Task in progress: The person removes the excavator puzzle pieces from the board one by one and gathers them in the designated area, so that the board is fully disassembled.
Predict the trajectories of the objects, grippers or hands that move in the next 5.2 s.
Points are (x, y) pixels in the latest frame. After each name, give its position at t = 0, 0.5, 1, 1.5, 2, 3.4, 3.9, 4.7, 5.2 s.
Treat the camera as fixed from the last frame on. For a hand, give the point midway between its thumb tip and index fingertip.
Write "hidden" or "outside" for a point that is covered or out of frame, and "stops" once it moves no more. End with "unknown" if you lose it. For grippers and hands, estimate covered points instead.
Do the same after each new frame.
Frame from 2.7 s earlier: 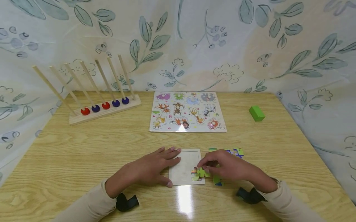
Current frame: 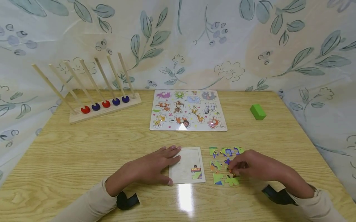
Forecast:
green and orange corner jigsaw piece: (196, 173) (196, 173) (196, 173) (196, 173) (196, 173) (195, 174) (195, 174) (198, 176) (205, 174)
right hand: (233, 174) (222, 167) (213, 165) (201, 166) (196, 165) (195, 166) (193, 167) (196, 171) (203, 170)

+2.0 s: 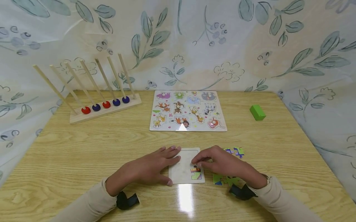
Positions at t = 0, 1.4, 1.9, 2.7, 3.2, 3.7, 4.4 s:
green and orange corner jigsaw piece: (196, 174) (195, 174) (195, 174) (198, 176) (205, 174) (213, 174) (223, 173)
right hand: (196, 165) (195, 166) (193, 167) (196, 171) (203, 170) (212, 170) (223, 170)

